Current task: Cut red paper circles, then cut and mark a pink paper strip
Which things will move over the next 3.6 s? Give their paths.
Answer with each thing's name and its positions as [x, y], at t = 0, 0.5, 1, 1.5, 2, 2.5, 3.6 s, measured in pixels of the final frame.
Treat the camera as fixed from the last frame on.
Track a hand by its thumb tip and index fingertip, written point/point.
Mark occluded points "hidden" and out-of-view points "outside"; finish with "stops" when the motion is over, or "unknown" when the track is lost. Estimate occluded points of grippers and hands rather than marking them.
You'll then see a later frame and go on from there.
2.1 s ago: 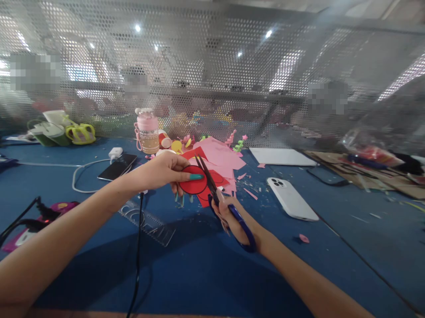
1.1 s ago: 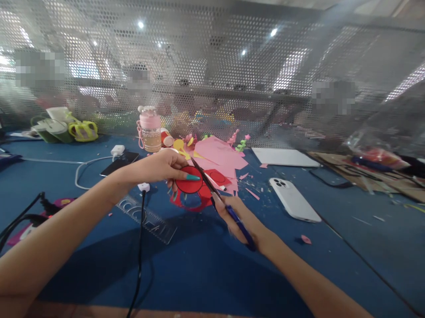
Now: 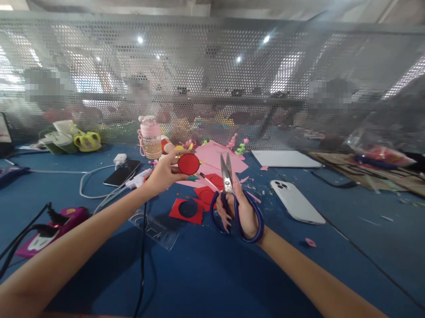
blue-handled scissors: [229, 193] [244, 183] [246, 183] [242, 185] [226, 194] hidden [225, 198]
red paper circle: [189, 164] [190, 187] [187, 188] stops
red paper with drawn circle: [206, 197] [206, 197] [217, 199] [211, 171] [211, 156] [206, 146] [212, 155]
left hand: [193, 178]/[190, 155] [189, 193]/[194, 178] [206, 207]/[208, 182] [204, 168]/[197, 161] [198, 160]/[193, 163] [196, 163]/[186, 151] [208, 168]/[193, 147]
right hand: [235, 179]/[221, 207] [249, 168]/[237, 195] [244, 170]/[237, 194] [237, 176]/[232, 195] [218, 188]/[219, 204] unknown

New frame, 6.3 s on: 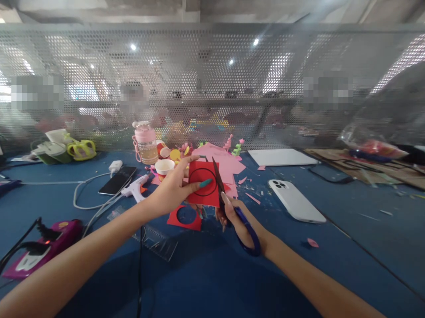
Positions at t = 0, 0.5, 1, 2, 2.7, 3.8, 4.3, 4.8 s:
left hand: [207, 182]/[201, 160] [209, 184]/[202, 160] [209, 184]/[202, 161] [202, 183]/[204, 161] [203, 185]/[206, 161] [200, 188]/[204, 162] [201, 190]/[208, 165] [197, 189]/[203, 155]

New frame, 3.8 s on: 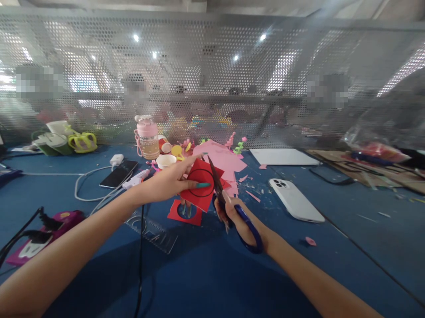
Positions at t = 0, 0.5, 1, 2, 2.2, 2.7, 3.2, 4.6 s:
red paper with drawn circle: [201, 183] [200, 183] [199, 184] [208, 172] [204, 169] [205, 170] stops
left hand: [201, 183]/[206, 158] [203, 185]/[210, 161] [199, 184]/[205, 150] [209, 179]/[208, 169] [206, 169]/[201, 167] [208, 168]/[197, 170] [207, 169]/[200, 173] [204, 168]/[196, 173]
right hand: [224, 199]/[223, 216] [223, 199]/[225, 214] [221, 200]/[221, 214] [229, 192]/[225, 212] [228, 194]/[226, 213] [229, 194]/[219, 212] [231, 193]/[223, 211] [228, 192]/[225, 209]

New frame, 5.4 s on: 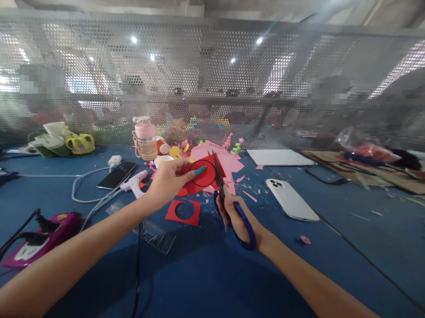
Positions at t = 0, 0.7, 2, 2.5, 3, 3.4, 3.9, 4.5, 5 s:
left hand: [200, 172]/[196, 176] [201, 175]/[199, 176] [201, 179]/[201, 179] [198, 178]/[197, 174] [198, 170]/[193, 163] [197, 167]/[191, 160] [199, 170]/[191, 155] [203, 178]/[196, 171] [203, 178]/[196, 171]

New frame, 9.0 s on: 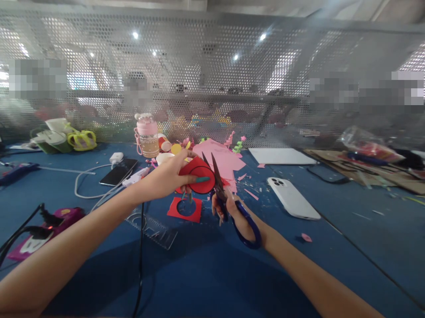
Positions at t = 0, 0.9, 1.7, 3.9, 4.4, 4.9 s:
right hand: [226, 195]/[217, 209] [227, 192]/[217, 208] [228, 194]/[218, 208] [221, 200]/[223, 212] [219, 203]/[225, 215] [222, 197]/[225, 214]

